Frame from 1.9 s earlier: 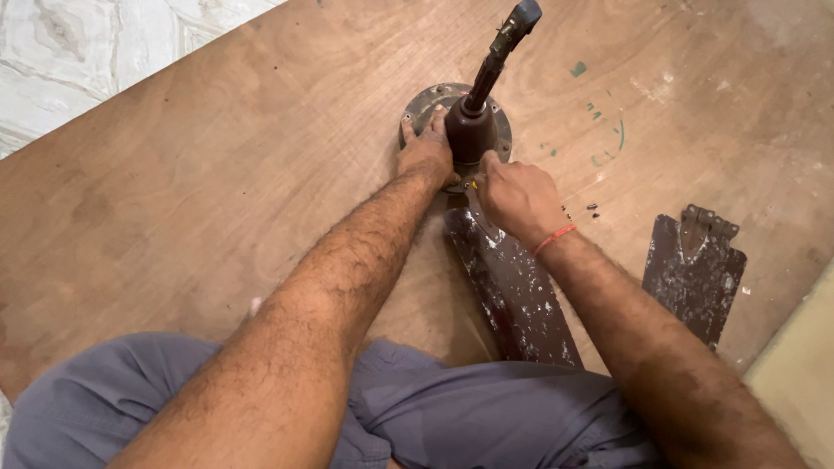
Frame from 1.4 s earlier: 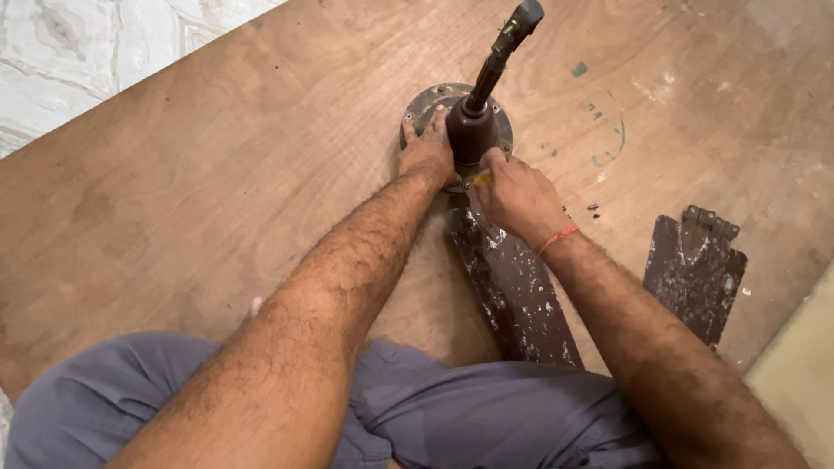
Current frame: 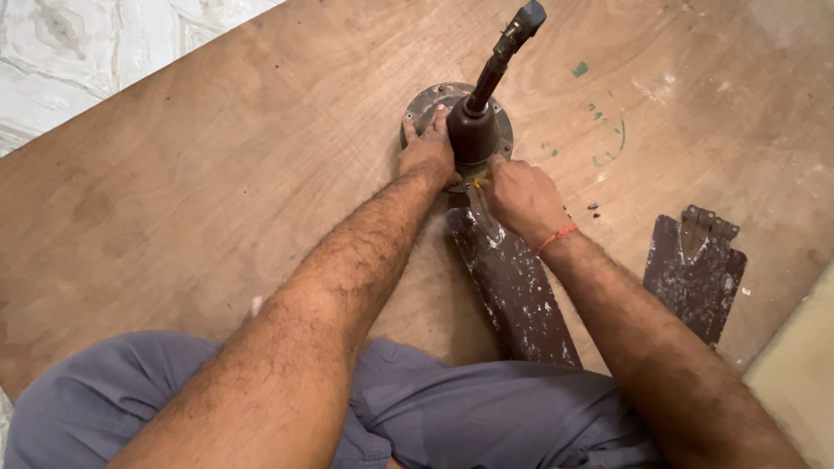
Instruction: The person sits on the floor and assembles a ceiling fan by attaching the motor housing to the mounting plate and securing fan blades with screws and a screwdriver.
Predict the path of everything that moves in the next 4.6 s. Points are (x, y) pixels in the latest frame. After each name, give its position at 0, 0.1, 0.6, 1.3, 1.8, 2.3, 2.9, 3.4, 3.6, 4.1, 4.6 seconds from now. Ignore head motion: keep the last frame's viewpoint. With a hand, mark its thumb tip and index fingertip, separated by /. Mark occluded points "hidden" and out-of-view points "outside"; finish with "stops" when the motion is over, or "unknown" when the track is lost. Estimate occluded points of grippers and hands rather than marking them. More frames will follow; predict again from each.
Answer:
small yellow screwdriver: (477, 184) (478, 184) (497, 175) (498, 176) (497, 177) (494, 177) (493, 178) (492, 179) (498, 175) (493, 180) (499, 176)
right hand: (485, 178)/(497, 176) (483, 179)/(496, 177) (512, 176)/(502, 169) (523, 180)/(496, 170) (526, 182)/(496, 173) (501, 175)/(517, 168) (504, 173)/(516, 165) (501, 174)/(515, 166) (500, 174)/(511, 160) (499, 174)/(516, 172) (499, 181)/(509, 162)

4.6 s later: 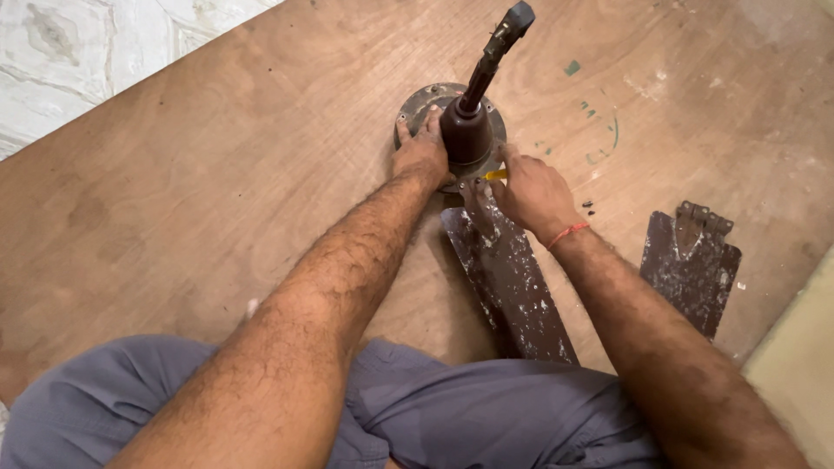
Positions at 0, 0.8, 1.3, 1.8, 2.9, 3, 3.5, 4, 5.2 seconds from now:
brown fan motor housing with downrod: (461, 130) (461, 130) (461, 130) (464, 127) (462, 122) (460, 124) (450, 122) (452, 123) (439, 117)
paint-flecked brown fan blade: (512, 288) (512, 288) (512, 288) (521, 307) (627, 229) (634, 206) (611, 79) (557, 28) (516, 33)
small yellow screwdriver: (495, 175) (489, 180) (487, 178) hidden hidden hidden hidden hidden (450, 260)
left hand: (452, 180)/(434, 106) (453, 183)/(435, 105) (453, 181)/(434, 105) (457, 180)/(440, 104) (464, 169)/(427, 108) (467, 164)/(428, 123) (456, 179)/(427, 152) (421, 160)/(432, 142) (424, 162)/(422, 138)
right hand: (495, 179)/(505, 160) (500, 175)/(510, 174) (491, 169)/(509, 171) (459, 221)/(468, 227) (426, 261)/(427, 263) (426, 262)/(427, 265) (427, 255)/(427, 255) (441, 273)/(447, 268) (449, 262)/(456, 252)

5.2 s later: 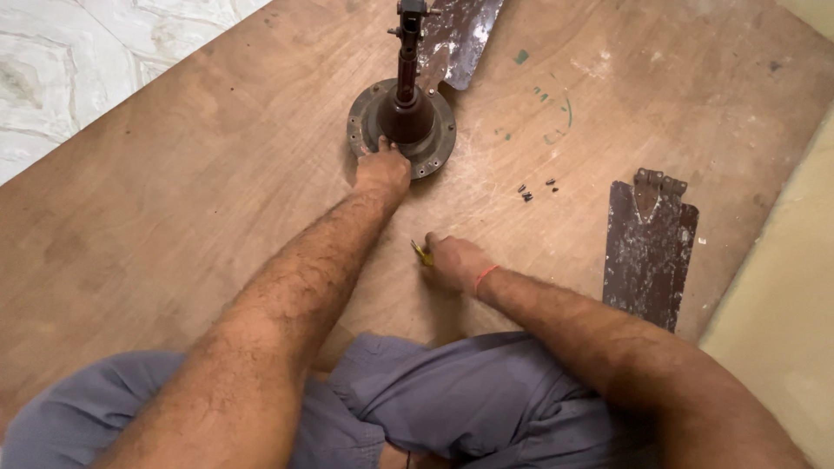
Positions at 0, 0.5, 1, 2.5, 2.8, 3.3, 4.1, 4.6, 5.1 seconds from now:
paint-flecked brown fan blade: (463, 33) (467, 37) (467, 37) (567, 85) (581, 91) (590, 200) (592, 208) (588, 209) (597, 188)
small yellow screwdriver: (424, 255) (434, 272) stops
left hand: (395, 165)/(391, 143) (397, 162)/(392, 141) (400, 165)/(394, 143) (421, 112)/(364, 89) (406, 119)/(379, 82) (402, 124)/(397, 77) (407, 124)/(408, 75) (411, 130)/(421, 86) (413, 122)/(416, 83)
right hand: (427, 259)/(434, 248) (581, 231)/(622, 197) (596, 237)/(636, 201) (445, 125)/(443, 131) (430, 87)/(428, 90) (431, 82)/(424, 81) (427, 86)/(426, 85) (438, 78)/(432, 91) (433, 77)/(434, 85)

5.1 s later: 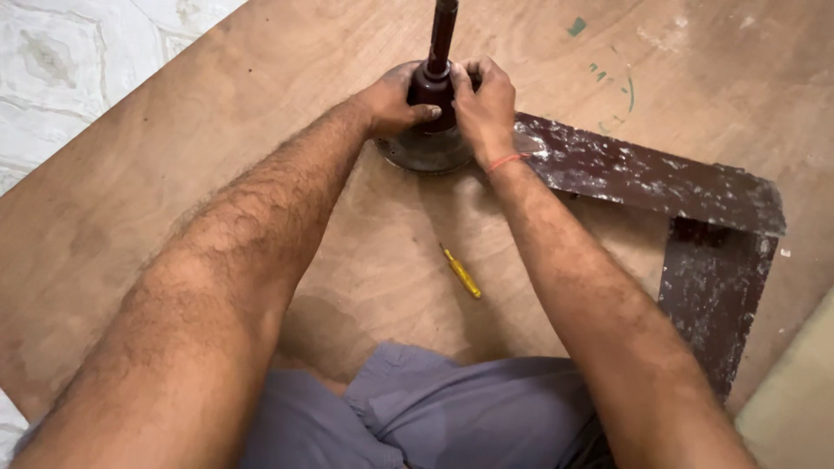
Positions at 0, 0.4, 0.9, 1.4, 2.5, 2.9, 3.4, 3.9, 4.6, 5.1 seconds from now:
brown fan motor housing with downrod: (430, 108) (428, 109) (431, 109) (429, 108) (435, 117) (433, 113) (429, 117) (427, 113) (431, 120) (439, 124)
paint-flecked brown fan blade: (641, 179) (652, 142) (638, 138) (634, 131) (521, 28) (433, 29) (400, 25) (402, 35) (451, 40) (490, 40)
small yellow screwdriver: (461, 272) (461, 272) (461, 272) (461, 272) (469, 254) (490, 254) stops
paint-flecked brown fan blade: (710, 287) (710, 287) (710, 287) (710, 287) (710, 287) (710, 287) (691, 267) (694, 270) (702, 275) (634, 245)
left hand: (437, 114)/(440, 73) (436, 118)/(435, 75) (440, 115)/(433, 71) (440, 117)/(425, 70) (450, 162)/(406, 137) (430, 183)/(432, 141) (425, 172)/(439, 150) (444, 185)/(435, 148) (427, 161)/(428, 152) (421, 167)/(427, 152)
right hand: (457, 65)/(458, 74) (451, 70)/(446, 76) (459, 66)/(460, 77) (452, 66)/(452, 78) (476, 279)/(487, 269) (505, 224)/(530, 226) (653, 225)/(736, 216) (663, 245)/(747, 236) (670, 239)/(757, 215) (676, 196)/(663, 194)

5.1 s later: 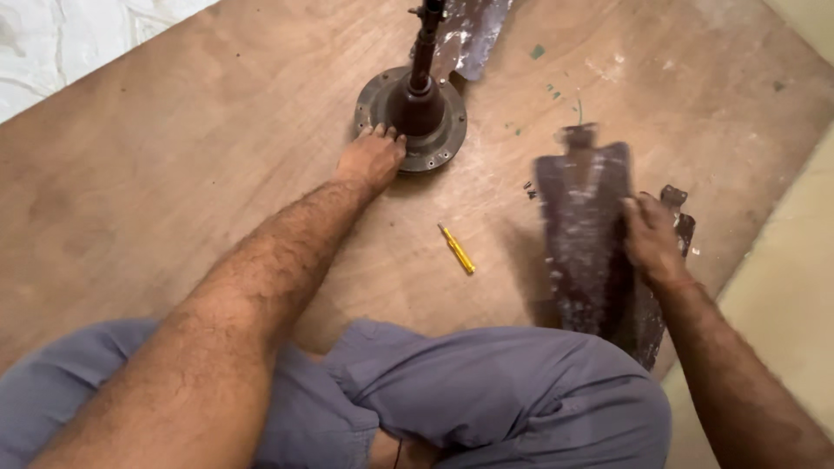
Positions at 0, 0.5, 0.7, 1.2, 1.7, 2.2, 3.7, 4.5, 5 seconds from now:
paint-flecked brown fan blade: (588, 245) (489, 250) (489, 249) (489, 240) (489, 240) (489, 240) (495, 253) (493, 256) (490, 262)
left hand: (393, 152)/(399, 137) (403, 162)/(401, 136) (414, 161)/(400, 129) (414, 162)/(403, 149) (397, 159)/(397, 151) (396, 156)/(396, 143) (401, 164)/(413, 141) (407, 163)/(419, 149) (411, 161)/(422, 147)
right hand: (625, 203)/(614, 201) (497, 199)/(487, 200) (500, 198)/(492, 196) (415, 296)/(405, 278) (385, 268)/(419, 225) (418, 257)/(416, 224) (457, 220)/(485, 166) (442, 247)/(483, 175) (438, 250)/(471, 180)

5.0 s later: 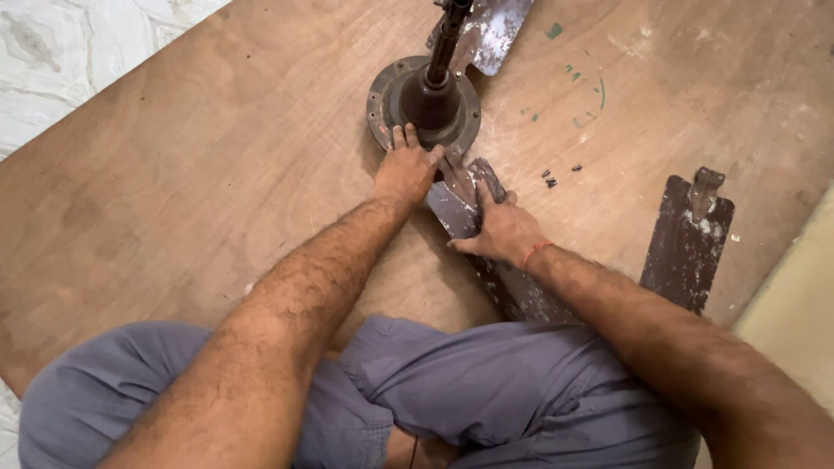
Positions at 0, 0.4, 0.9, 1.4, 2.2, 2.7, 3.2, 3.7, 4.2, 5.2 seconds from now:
small dark screw: (551, 182) (551, 182) (551, 182) (551, 182) (553, 185) (512, 167) (465, 147) (459, 149) (451, 154) (450, 153)
left hand: (426, 160)/(438, 145) (425, 162)/(437, 152) (425, 165)/(445, 152) (432, 165)/(443, 154) (437, 163)/(436, 158) (442, 160)/(425, 155) stops
right hand: (456, 251)/(489, 178) (458, 249)/(490, 177) (458, 250)/(492, 176) (457, 251)/(490, 178) (541, 189)/(553, 186) (564, 177)/(561, 181) (470, 149)/(467, 142) (465, 149)/(464, 142) (461, 157)/(454, 153) (453, 155)/(463, 154)

